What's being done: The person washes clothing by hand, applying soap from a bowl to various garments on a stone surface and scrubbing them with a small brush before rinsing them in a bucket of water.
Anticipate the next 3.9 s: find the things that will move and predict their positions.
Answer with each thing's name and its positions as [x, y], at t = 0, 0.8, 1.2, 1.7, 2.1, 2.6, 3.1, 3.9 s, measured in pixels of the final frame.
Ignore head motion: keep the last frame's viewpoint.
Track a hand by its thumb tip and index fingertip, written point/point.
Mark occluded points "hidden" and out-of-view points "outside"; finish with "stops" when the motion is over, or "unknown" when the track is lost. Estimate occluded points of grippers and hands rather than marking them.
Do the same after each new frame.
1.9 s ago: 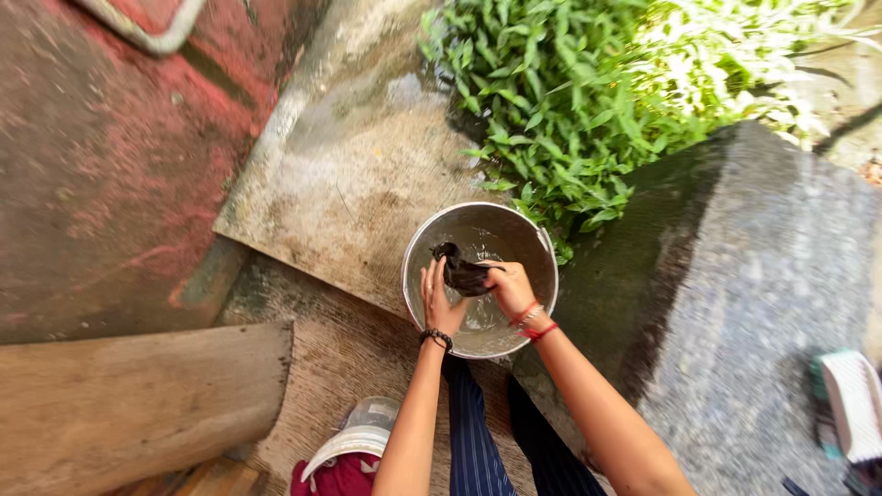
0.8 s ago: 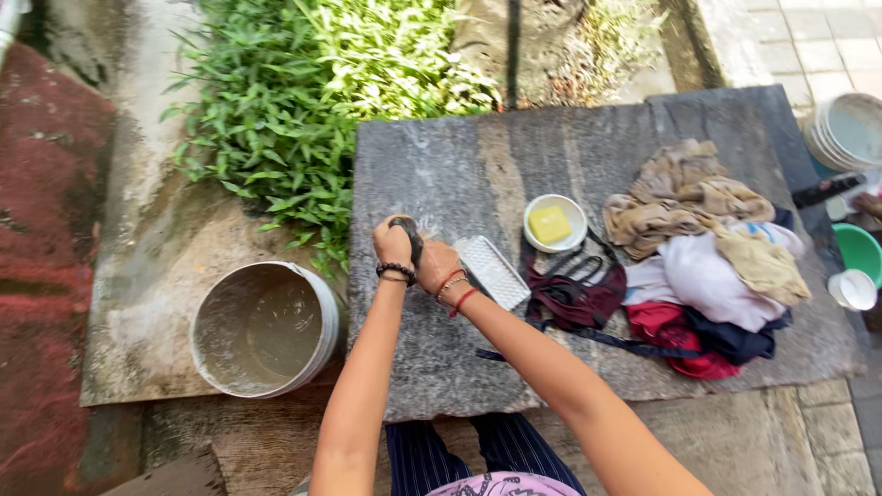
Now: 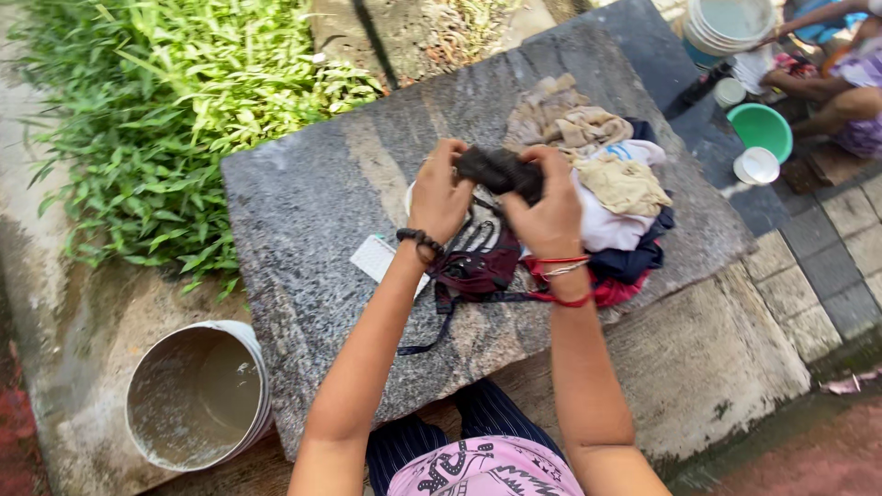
dark brown cloth: [499, 171] [684, 255] [624, 228] [617, 193] [634, 218] [644, 228] stops
maroon and black garment: [478, 259] [478, 259] [478, 259] [478, 259] [478, 259] [480, 224] [431, 269] [302, 326]
pile of mixed clothes: [599, 207] [599, 207] [563, 199] [554, 161] [561, 159] [569, 140] stops
left hand: [467, 172]/[462, 148] [549, 302]/[538, 220] [550, 275]/[531, 227] [530, 230]/[511, 186] [515, 214]/[506, 190] [454, 205]/[457, 200] [470, 266]/[453, 221] [300, 280]/[297, 288]
right hand: [509, 191]/[528, 157] [677, 267]/[697, 252] [567, 242]/[622, 228] [608, 202]/[610, 197] [614, 225]/[632, 222] [483, 244]/[487, 230] [472, 236]/[451, 242] [327, 319]/[328, 323]

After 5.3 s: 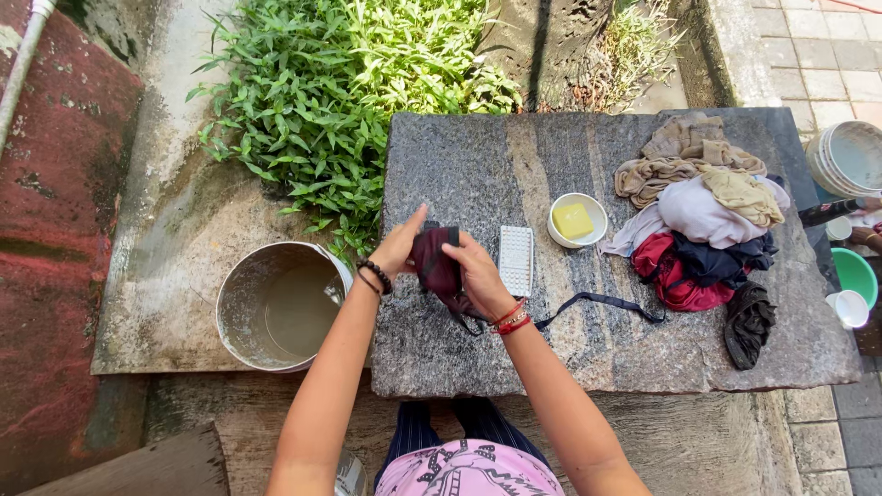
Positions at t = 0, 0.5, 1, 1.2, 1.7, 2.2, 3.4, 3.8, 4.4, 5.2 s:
maroon and black garment: [437, 263] [458, 142] [446, 211] [451, 217] [454, 237] [455, 231] [460, 204] [449, 245] [466, 244] [446, 255]
white scrub brush: [515, 260] [515, 260] [515, 235] [496, 227] [480, 140] [489, 129] [557, 167] [465, 231] [510, 156] [470, 201]
left hand: [419, 210]/[430, 243] [457, 157]/[464, 164] [433, 286]/[443, 265] [446, 293]/[441, 273] [438, 298]/[441, 285] [438, 301]/[442, 287] [434, 249]/[429, 245] [440, 301]/[437, 283] [440, 309]/[436, 292] [438, 311]/[433, 296]
right hand: [447, 245]/[435, 236] [486, 179]/[479, 180] [497, 258]/[530, 222] [492, 257]/[515, 204] [457, 151]/[462, 118] [467, 134]/[478, 112] [553, 139]/[579, 114] [445, 231]/[451, 204] [481, 156]/[493, 136] [455, 216]/[445, 186]

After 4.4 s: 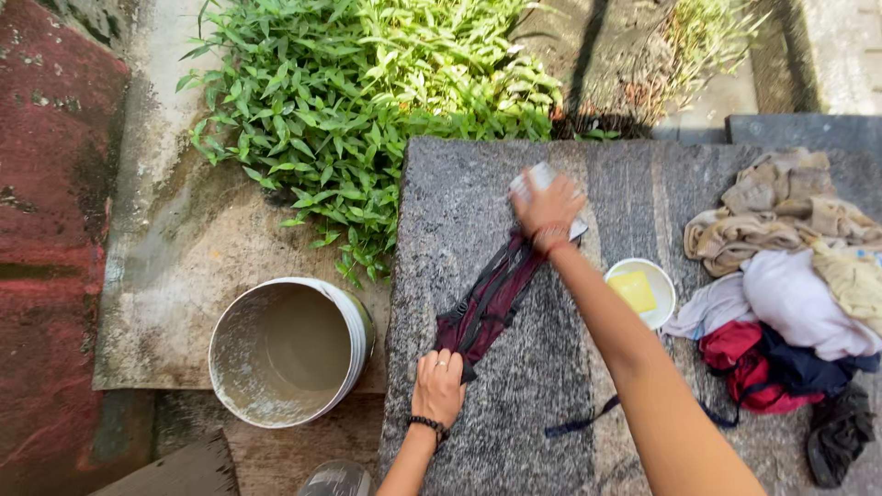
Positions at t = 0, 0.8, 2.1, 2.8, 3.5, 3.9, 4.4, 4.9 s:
maroon and black garment: [489, 299] [468, 312] [535, 416] [381, 370] [336, 340] [354, 324] [303, 361] [276, 409]
white scrub brush: [547, 200] [495, 253] [588, 383] stops
left hand: [459, 384]/[454, 369] [457, 387]/[451, 374] [519, 336]/[522, 332] [386, 308]/[391, 322] [338, 361]/[332, 355] [341, 344]/[333, 340] [306, 320]/[310, 315] [323, 314]/[336, 306]
right hand: [510, 192]/[525, 167] [477, 263]/[465, 230] [531, 349]/[503, 317] [409, 355]/[404, 330] [375, 350]/[363, 338] [382, 352]/[373, 341] [328, 348]/[341, 346] [336, 313]/[346, 302]

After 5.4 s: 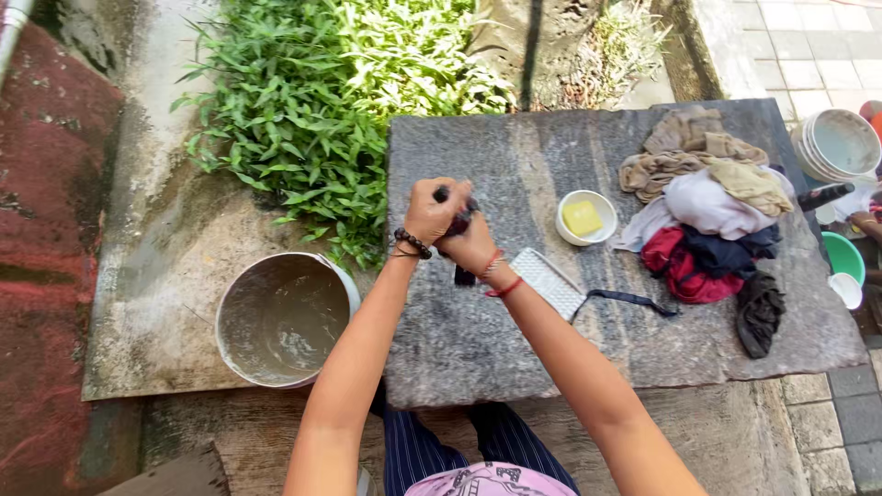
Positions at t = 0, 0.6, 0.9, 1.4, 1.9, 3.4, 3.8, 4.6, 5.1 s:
maroon and black garment: [458, 216] [481, 211] [644, 173] [707, 230] [710, 305] [723, 310] stops
cream garment: [751, 185] [751, 185] [751, 185] [751, 185] [751, 185] [483, 261] [476, 264] [470, 248] [451, 217]
left hand: [464, 183]/[459, 201] [475, 177]/[478, 195] [659, 164]/[642, 147] [711, 265]/[731, 243] [679, 343]/[686, 328] [437, 272]/[420, 269] [420, 271]/[395, 268] [346, 232]/[343, 238] [399, 196]/[380, 176]
right hand: [432, 231]/[441, 211] [477, 220]/[488, 208] [635, 182]/[693, 140] [715, 258]/[736, 235] [692, 332]/[732, 297] [547, 247]/[544, 229] [578, 244]/[574, 222] [605, 234]/[618, 231] [514, 203]/[534, 170]

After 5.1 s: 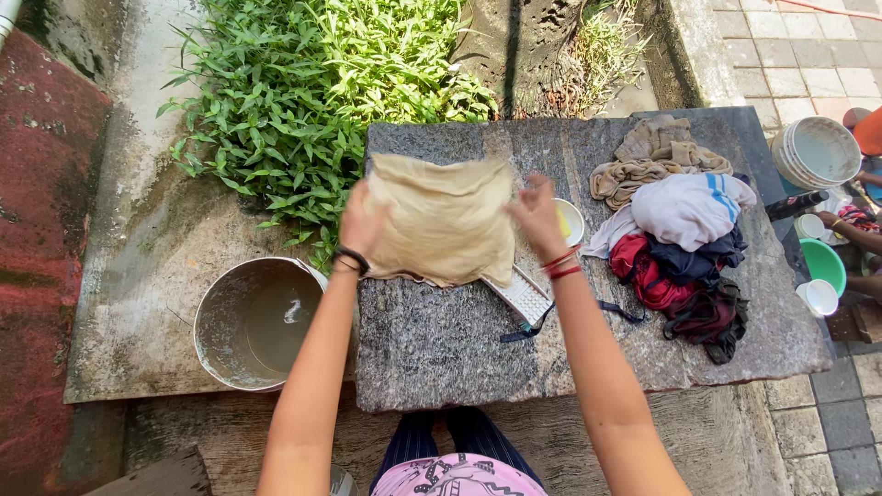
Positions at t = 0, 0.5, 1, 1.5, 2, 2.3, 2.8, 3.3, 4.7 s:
white scrub brush: [521, 295] [521, 295] [521, 295] [525, 252] [534, 266] [542, 276] stops
cream garment: [441, 220] [435, 221] [450, 152] [453, 228] [435, 240] [440, 245] [438, 245] [437, 243] [443, 265]
yellow soap bar: [564, 223] [564, 223] [564, 223] [564, 223] [564, 223] [555, 213] [551, 211] [431, 224] [542, 217]
left hand: [389, 199]/[371, 179] [375, 257]/[376, 252] [356, 155]/[355, 150] [435, 274]/[426, 251] [470, 307]/[468, 305] [461, 309]/[451, 281] [419, 294]/[418, 284] [426, 299]/[415, 294] [491, 316]/[493, 302]
right hand: [503, 207]/[523, 175] [501, 250]/[499, 243] [543, 174]/[534, 156] [524, 276]/[523, 245] [523, 285]/[551, 255] [537, 218]/[547, 208] [532, 228]/[550, 205] [412, 249]/[424, 238] [537, 224]/[550, 208]

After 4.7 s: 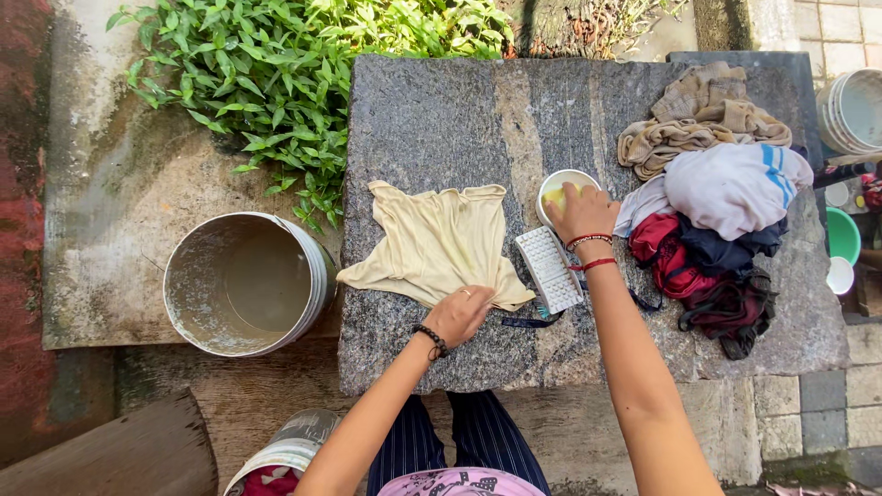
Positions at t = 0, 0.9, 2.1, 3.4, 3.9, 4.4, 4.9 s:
white scrub brush: [549, 270] [549, 270] [549, 270] [549, 270] [541, 263] [431, 182] [460, 123]
cream garment: [438, 245] [449, 246] [449, 246] [455, 182] [448, 230] [430, 244] [434, 230]
left hand: [485, 307]/[490, 293] [245, 269]/[257, 266] [222, 209]/[259, 222] [386, 175]/[374, 181] [472, 299]/[479, 284] [443, 329]/[442, 321] [446, 330]/[444, 322]
right hand: [550, 206]/[567, 189] [283, 237]/[285, 239] [316, 204]/[310, 197] [530, 227]/[523, 218] [532, 285]/[559, 254] [417, 196]/[414, 153] [438, 125]/[433, 96]

